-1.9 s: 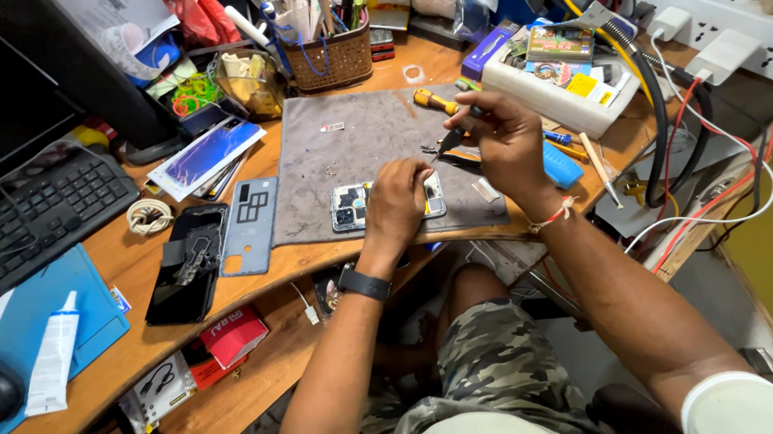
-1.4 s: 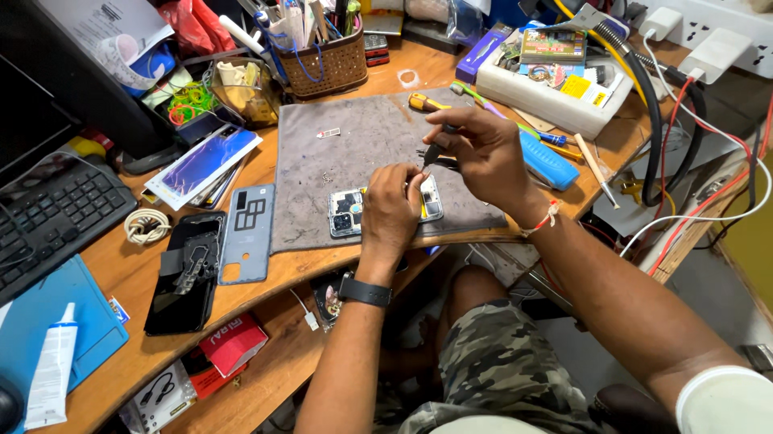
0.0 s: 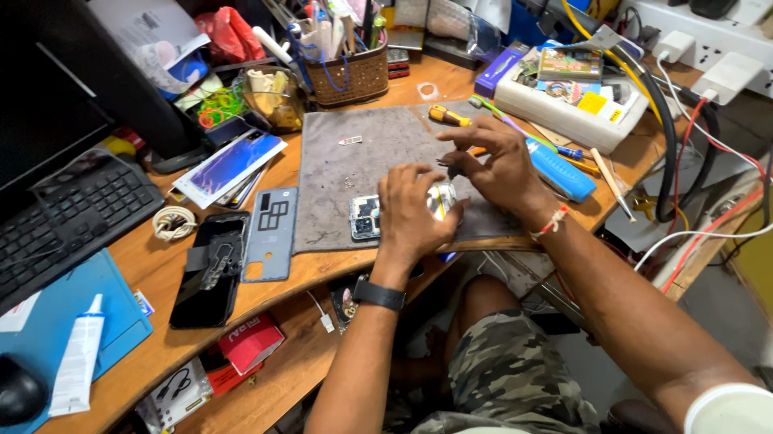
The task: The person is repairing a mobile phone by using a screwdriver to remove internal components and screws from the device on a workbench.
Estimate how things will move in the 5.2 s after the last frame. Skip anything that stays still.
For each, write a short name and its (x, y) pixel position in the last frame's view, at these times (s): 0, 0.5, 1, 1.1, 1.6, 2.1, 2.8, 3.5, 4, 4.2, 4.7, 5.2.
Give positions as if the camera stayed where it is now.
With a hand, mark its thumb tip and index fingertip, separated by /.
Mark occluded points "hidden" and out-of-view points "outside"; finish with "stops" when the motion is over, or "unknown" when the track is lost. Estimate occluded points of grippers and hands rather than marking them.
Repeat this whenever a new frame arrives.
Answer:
black precision screwdriver: (453, 170) (455, 164) (453, 161) (454, 161) (454, 164) (452, 166) (452, 160) (443, 149) (441, 153) (440, 157) (442, 160) (441, 164)
left hand: (457, 202)/(436, 179) (346, 185)/(340, 186) (341, 184)/(337, 186) (339, 180)/(335, 183) (431, 174)/(421, 179) (433, 182)/(427, 182) (433, 184)/(425, 185) (435, 182)/(430, 181) (435, 185)/(429, 186) stops
right hand: (452, 157)/(445, 137) (453, 147)/(444, 125) (453, 150)/(442, 121) (453, 150)/(443, 123) (451, 151)/(444, 124) (444, 153)/(437, 128) (455, 154)/(443, 129) (450, 134)/(435, 119) (445, 138)/(433, 124) (443, 142)/(431, 128) (443, 145)/(431, 132) (445, 154)/(427, 139)

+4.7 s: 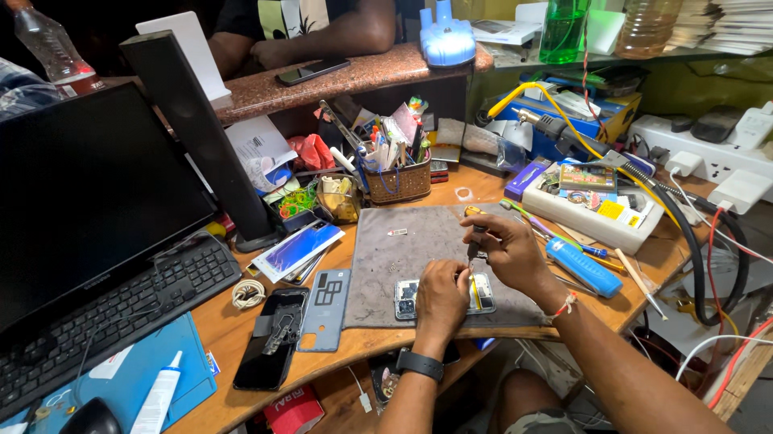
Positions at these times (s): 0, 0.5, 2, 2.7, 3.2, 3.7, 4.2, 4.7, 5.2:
left hand: (469, 270)/(465, 271) (469, 271)/(465, 271) (477, 286)/(468, 270) (373, 274)/(371, 266) (403, 261)/(394, 261) (403, 257)/(398, 256) (470, 265)/(458, 268) (473, 274)/(467, 274) (477, 275)/(470, 276)

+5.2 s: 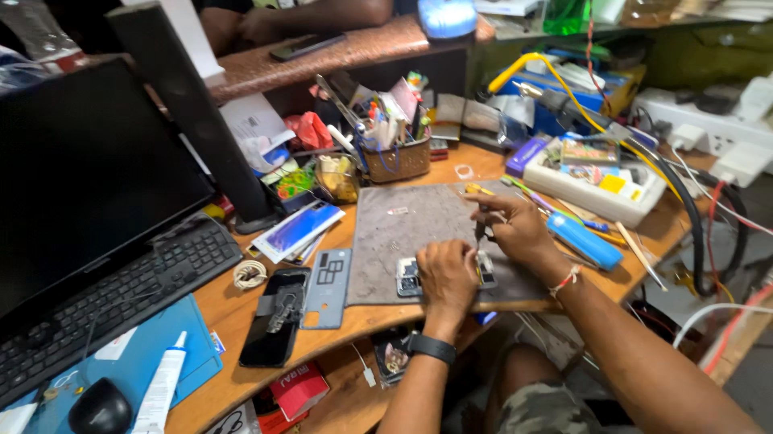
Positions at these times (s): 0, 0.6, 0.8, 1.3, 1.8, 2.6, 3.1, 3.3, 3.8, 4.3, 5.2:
black precision screwdriver: (481, 228) (486, 233) (483, 234) (489, 235) stops
left hand: (476, 252)/(469, 254) (476, 254)/(470, 255) (475, 254)/(470, 255) (475, 255)/(472, 253) (475, 254)/(473, 252) (501, 283)/(483, 262) (502, 282)/(483, 262) (482, 265)/(466, 247) (394, 249)/(385, 251) (389, 248)/(384, 249) (387, 245)/(382, 247)
right hand: (480, 221)/(466, 200) (489, 220)/(481, 204) (485, 223)/(477, 209) (497, 223)/(487, 212) (494, 223)/(485, 215) (492, 232)/(480, 221) (492, 233)/(479, 222) (488, 234)/(480, 215) (488, 225)/(480, 203) stops

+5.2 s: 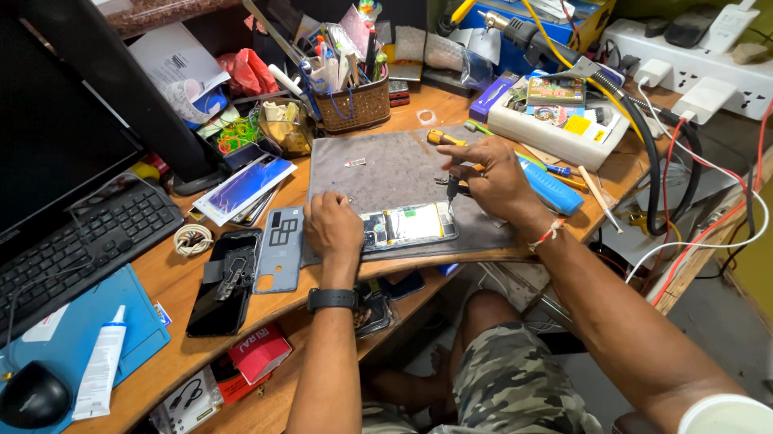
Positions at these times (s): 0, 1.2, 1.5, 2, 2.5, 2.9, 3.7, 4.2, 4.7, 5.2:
left hand: (346, 199)/(342, 201) (446, 216)/(436, 215) (450, 217)/(436, 217) (450, 214)/(442, 213) (442, 211)/(439, 210) (459, 227)/(442, 213) (470, 247)/(439, 219) (460, 267)/(452, 235) stops
right hand: (449, 175)/(441, 150) (469, 176)/(457, 158) (464, 180)/(454, 164) (472, 176)/(461, 163) (465, 175)/(455, 165) (453, 175)/(441, 168) (441, 183)/(435, 171) (442, 184)/(429, 164) (438, 182)/(428, 162) (435, 180)/(424, 161)

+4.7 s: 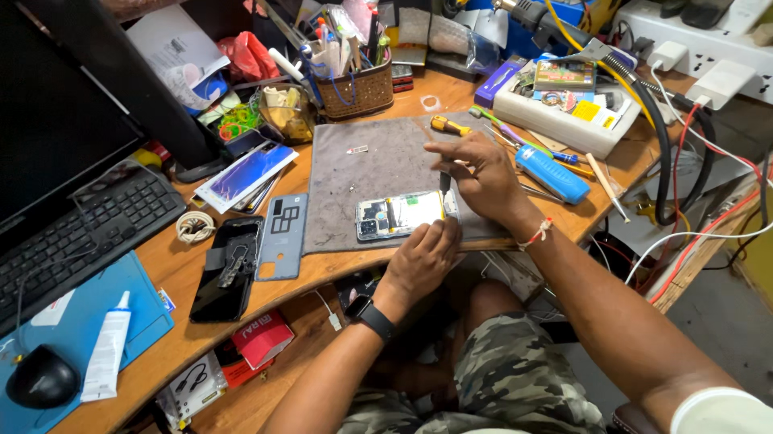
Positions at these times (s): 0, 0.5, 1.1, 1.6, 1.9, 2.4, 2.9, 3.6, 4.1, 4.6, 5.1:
black precision screwdriver: (444, 178) (443, 179) (444, 179) (443, 179) (444, 179) (466, 164) (470, 168) (457, 181) stops
left hand: (460, 254)/(454, 222) (459, 254)/(454, 223) (348, 193)/(347, 186) (359, 188)/(347, 187) (360, 189)/(349, 194) (402, 183)/(395, 188) (452, 202)/(445, 200) (449, 201)/(445, 197) (479, 238)/(453, 202) (482, 238)/(449, 205) (332, 188)/(331, 183)
right hand: (441, 170)/(430, 149) (438, 168)/(426, 148) (441, 169)/(432, 144) (439, 167)/(430, 147) (439, 168)/(432, 150) (474, 152)/(470, 130) (478, 154)/(473, 133) (461, 170)/(449, 153) (457, 171)/(447, 159) (460, 171)/(444, 159) (454, 171)/(446, 146)

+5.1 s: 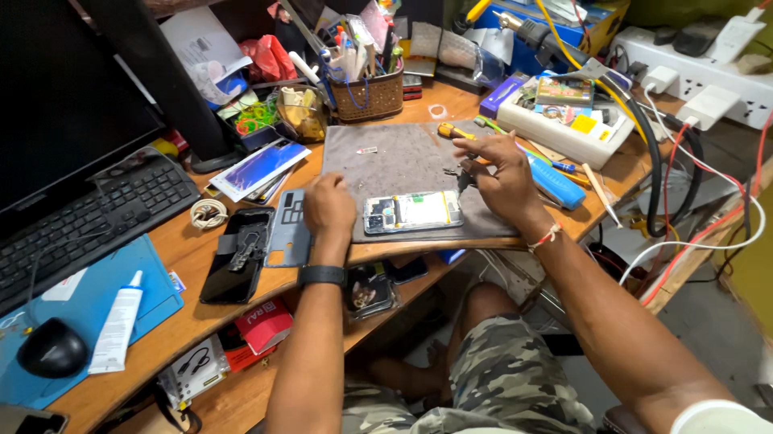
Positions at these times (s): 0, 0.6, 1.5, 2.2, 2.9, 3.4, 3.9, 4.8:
left hand: (346, 183)/(344, 178) (366, 186)/(359, 187) (395, 178)/(389, 183) (453, 201)/(445, 203) (455, 201)/(448, 203) (457, 202)/(452, 202) (475, 224)/(457, 206) (363, 187)/(356, 187)
right hand: (463, 166)/(456, 142) (463, 167)/(458, 146) (457, 164)/(451, 142) (467, 153)/(458, 139) (470, 156)/(461, 143) (465, 164)/(454, 154) (467, 168)/(458, 162) (459, 172)/(454, 149)

